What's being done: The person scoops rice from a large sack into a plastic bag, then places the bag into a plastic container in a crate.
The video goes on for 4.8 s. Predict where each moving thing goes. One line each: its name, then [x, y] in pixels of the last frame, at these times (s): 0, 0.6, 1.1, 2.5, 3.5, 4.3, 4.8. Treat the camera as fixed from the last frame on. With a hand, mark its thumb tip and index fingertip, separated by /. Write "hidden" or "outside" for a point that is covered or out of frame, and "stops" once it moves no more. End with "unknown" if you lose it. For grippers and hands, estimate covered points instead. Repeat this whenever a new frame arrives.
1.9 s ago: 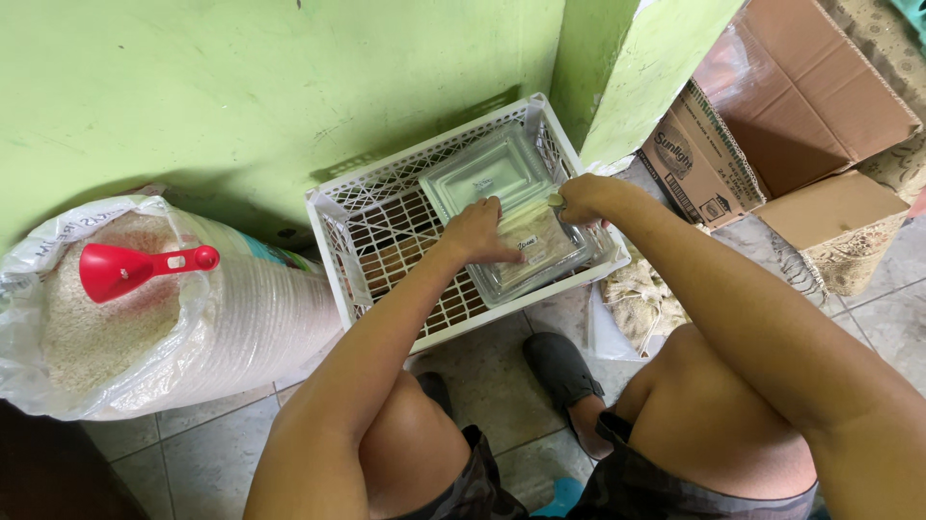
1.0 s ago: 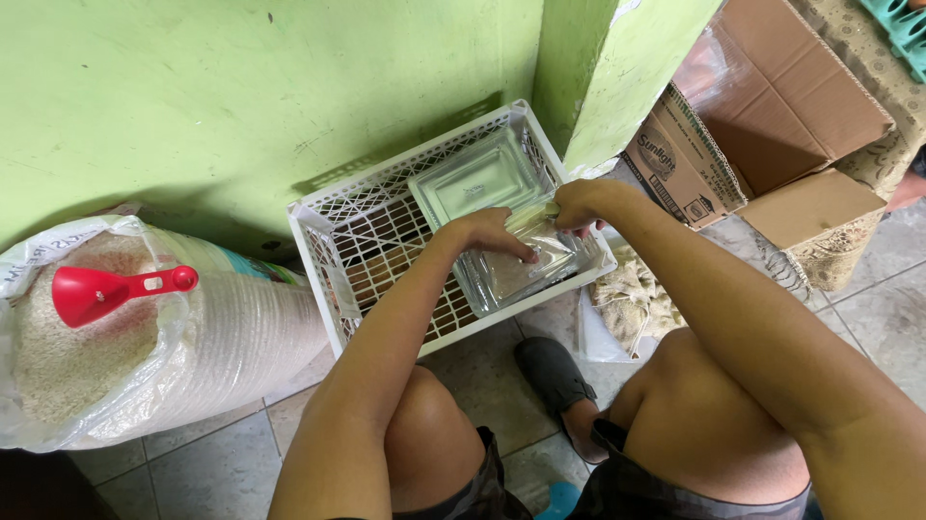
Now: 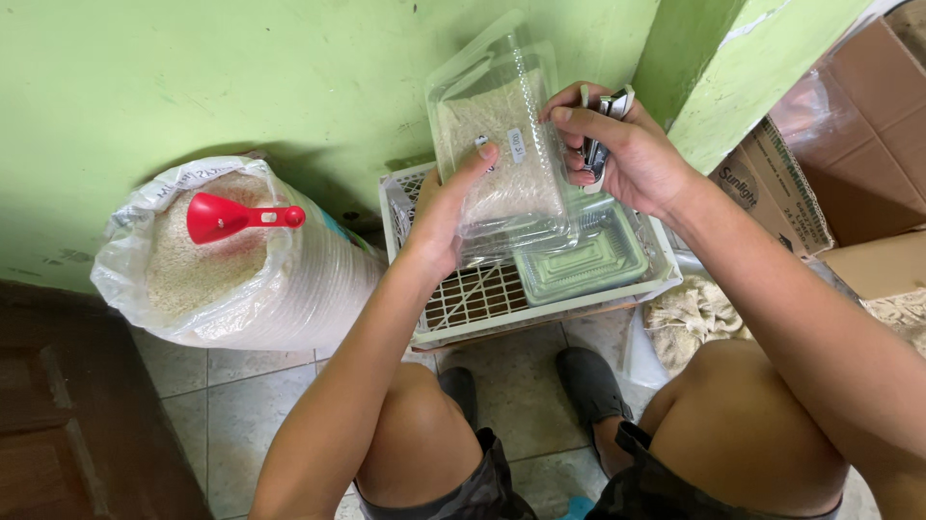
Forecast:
clear plastic container with bagged rice: [499, 147] [470, 161] [468, 156] [566, 187] [586, 231] [588, 245] [588, 255]
white and metal stapler: [605, 123] [564, 141] [552, 144] [616, 145] [660, 265] stops
left hand: [494, 148]/[480, 145] [457, 168]/[456, 158] [456, 159]/[465, 153] [538, 142]/[555, 153] [604, 240]/[578, 182] [588, 251]/[560, 226] [592, 273]/[571, 227]
right hand: [556, 118]/[553, 121] [517, 141]/[513, 138] [511, 163]/[512, 139] [564, 171]/[607, 135] [597, 239]/[646, 276] [599, 255]/[650, 279] [614, 263]/[659, 281]

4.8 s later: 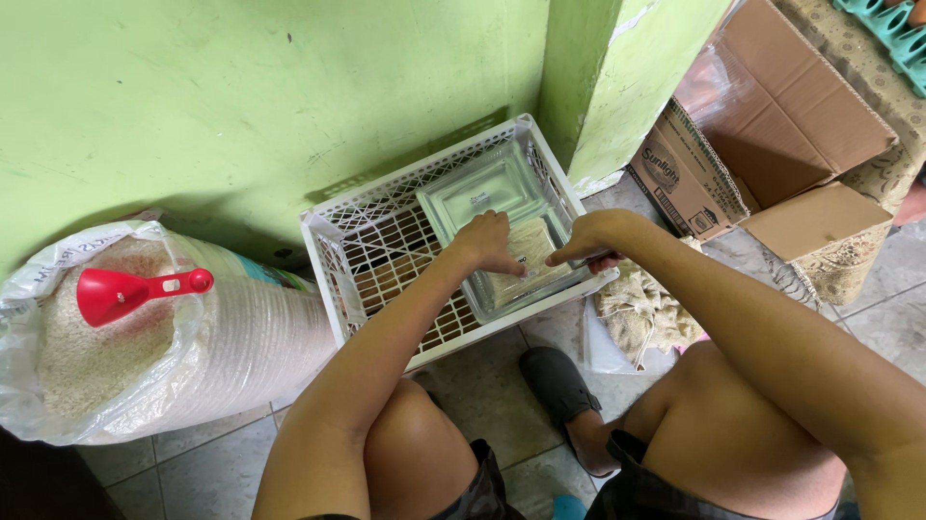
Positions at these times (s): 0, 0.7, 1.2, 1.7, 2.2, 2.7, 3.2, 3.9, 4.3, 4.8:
clear plastic container with bagged rice: [524, 260] [527, 260] [494, 216] [408, 164] [347, 218] [301, 223] [262, 244] [290, 238] [375, 261] [400, 364]
white and metal stapler: [596, 259] [608, 247] [571, 140] [507, 154] [441, 171] [389, 174] [406, 233] [384, 198] [401, 209] [410, 282]
left hand: [530, 278]/[504, 233] [537, 285]/[520, 235] [517, 233]/[489, 206] [421, 158]/[395, 151] [356, 218]/[337, 194] [312, 238]/[300, 207] [268, 259]/[263, 215] [282, 239]/[293, 215] [281, 239]/[267, 209] [351, 323]/[361, 313]
right hand: [549, 265]/[595, 276] [566, 268]/[602, 267] [542, 168]/[567, 172] [469, 131]/[471, 148] [407, 193]/[423, 203] [362, 190]/[378, 208] [364, 204]/[377, 239] [362, 221]/[384, 237] [398, 240]/[409, 254] [409, 310]/[375, 306]

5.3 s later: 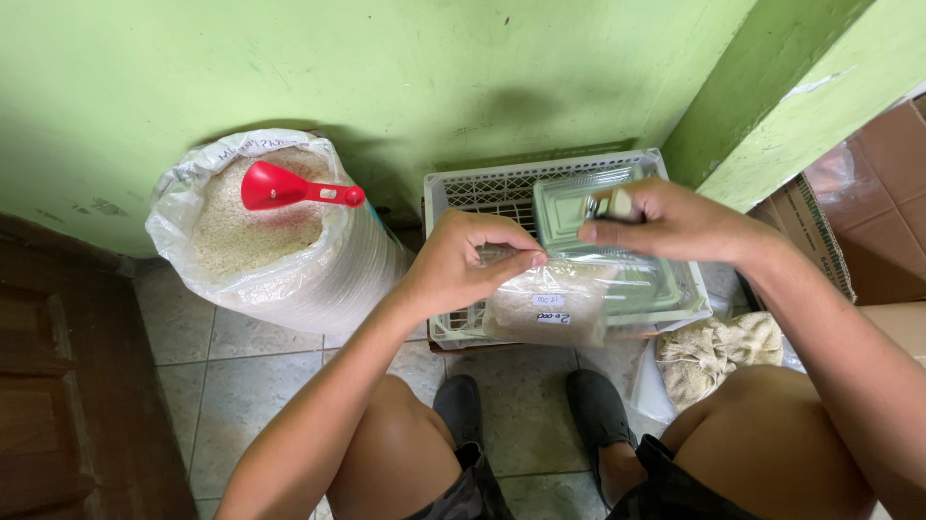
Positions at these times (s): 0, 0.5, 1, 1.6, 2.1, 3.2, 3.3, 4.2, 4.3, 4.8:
clear plastic container with bagged rice: [550, 298] [530, 276] [527, 277] [530, 284] [527, 280] [524, 286] [525, 286] [516, 272] [514, 270] [516, 203]
white and metal stapler: [611, 207] [624, 214] [604, 239] [584, 226] [581, 218] [581, 218] [580, 215] [609, 179] [612, 203] [607, 279]
left hand: [540, 257]/[548, 258] [527, 247]/[530, 251] [528, 247]/[530, 254] [529, 245]/[532, 252] [525, 239]/[526, 248] [524, 244]/[528, 255] [524, 243]/[528, 254] [510, 240]/[519, 241] [506, 234]/[514, 236] [475, 184]/[478, 181]
right hand: [596, 241]/[599, 248] [606, 249]/[575, 195] [584, 270]/[575, 235] [561, 263]/[546, 234] [567, 257]/[551, 245] [562, 266]/[542, 240] [561, 265]/[539, 238] [581, 223]/[588, 201] [594, 249]/[607, 229] [545, 227]/[524, 236]

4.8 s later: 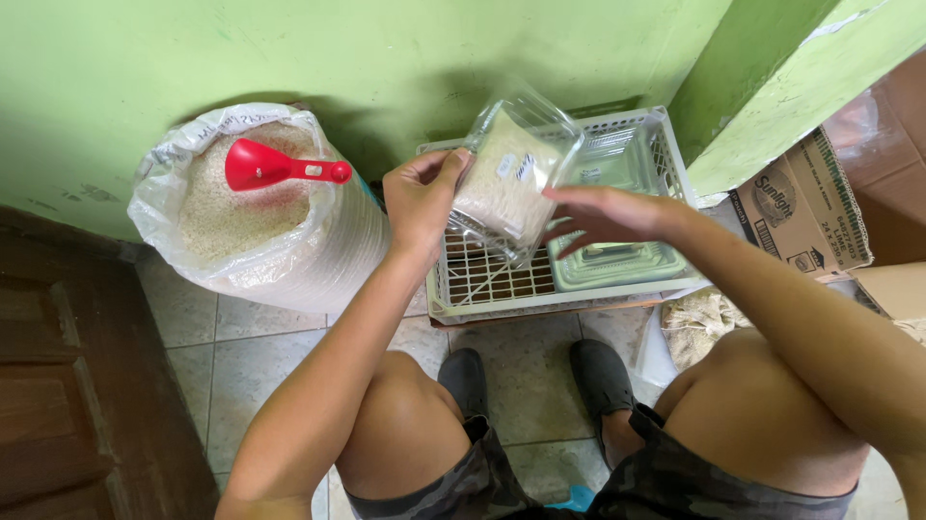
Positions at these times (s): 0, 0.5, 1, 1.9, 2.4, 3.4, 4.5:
clear plastic container with bagged rice: [511, 173] [515, 221] [494, 215] [503, 194] [495, 193] [489, 203] [489, 203]
clear plastic bag: hidden hidden hidden hidden hidden [712, 280] [768, 284]
left hand: [467, 155]/[469, 151] [509, 249]/[507, 260] [530, 287]/[520, 269] [513, 226]/[528, 192] [500, 225]/[523, 191] [637, 290]/[636, 289] [653, 303]/[651, 296]
right hand: [542, 198]/[522, 208] [514, 211]/[529, 200] [524, 216]/[521, 205] [592, 233]/[584, 222] [640, 220]/[636, 214] [665, 352]/[657, 334] [801, 285]/[798, 285]

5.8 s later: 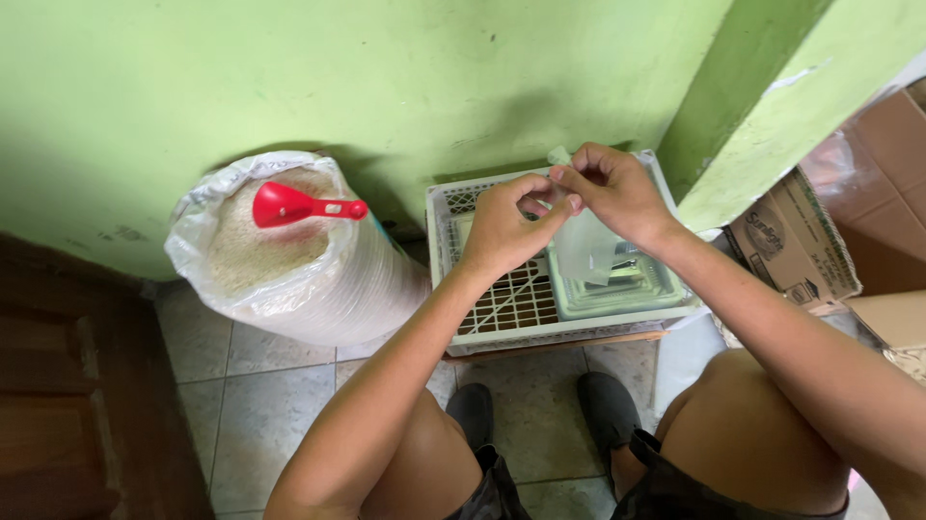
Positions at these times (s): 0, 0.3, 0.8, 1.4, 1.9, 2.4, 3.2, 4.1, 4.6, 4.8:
clear plastic bag: [582, 231] [517, 249] [462, 229] [458, 182] [457, 197] [453, 197] [460, 213] [435, 233] [398, 293] [335, 282]
left hand: [575, 201]/[564, 193] [503, 200]/[510, 196] [430, 181]/[440, 172] [433, 203]/[434, 191] [423, 198]/[433, 179] [409, 215]/[414, 204] [423, 230]/[426, 212] [404, 240]/[413, 221] [366, 303]/[365, 300] [291, 292]/[296, 299]
right hand: [557, 170]/[568, 185] [503, 180]/[518, 195] [477, 207]/[486, 204] [466, 181]/[453, 181] [453, 206]/[449, 202] [438, 214]/[447, 212] [482, 220]/[484, 210] [466, 231]/[458, 213] [410, 292]/[405, 269] [349, 259]/[358, 254]

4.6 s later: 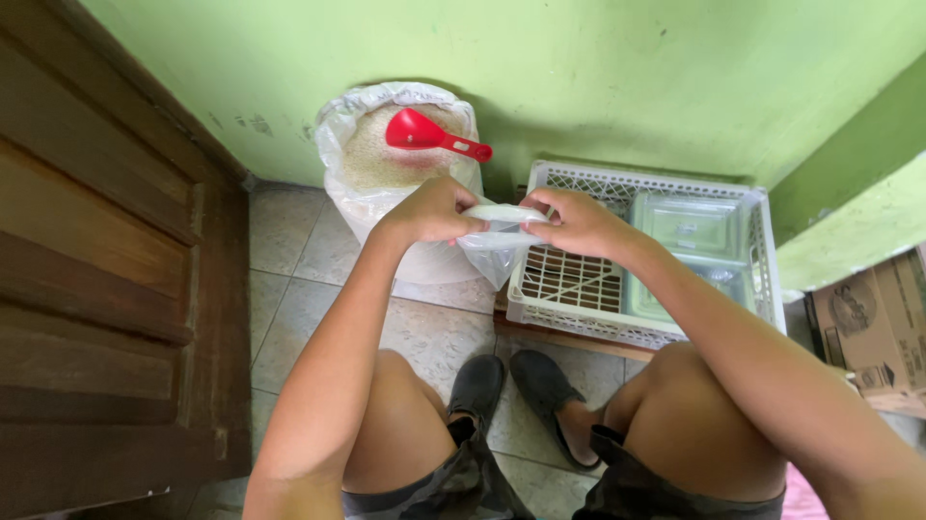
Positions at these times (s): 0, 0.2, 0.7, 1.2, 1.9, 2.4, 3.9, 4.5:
clear plastic bag: [499, 234] [449, 206] [346, 155] [318, 141] [328, 85] [368, 121] [347, 124] [345, 115]
left hand: [480, 228]/[476, 227] [426, 196]/[423, 206] [326, 184]/[337, 179] [306, 178]/[311, 170] [351, 130]/[330, 119] [376, 163]/[363, 145] [338, 141]/[347, 152] [334, 127]/[341, 131]
right hand: [526, 228]/[523, 209] [495, 177]/[490, 182] [453, 154]/[479, 135] [448, 156]/[449, 161] [455, 154]/[453, 159] [470, 144]/[468, 156] [453, 154]/[457, 167] [471, 152]/[466, 157]

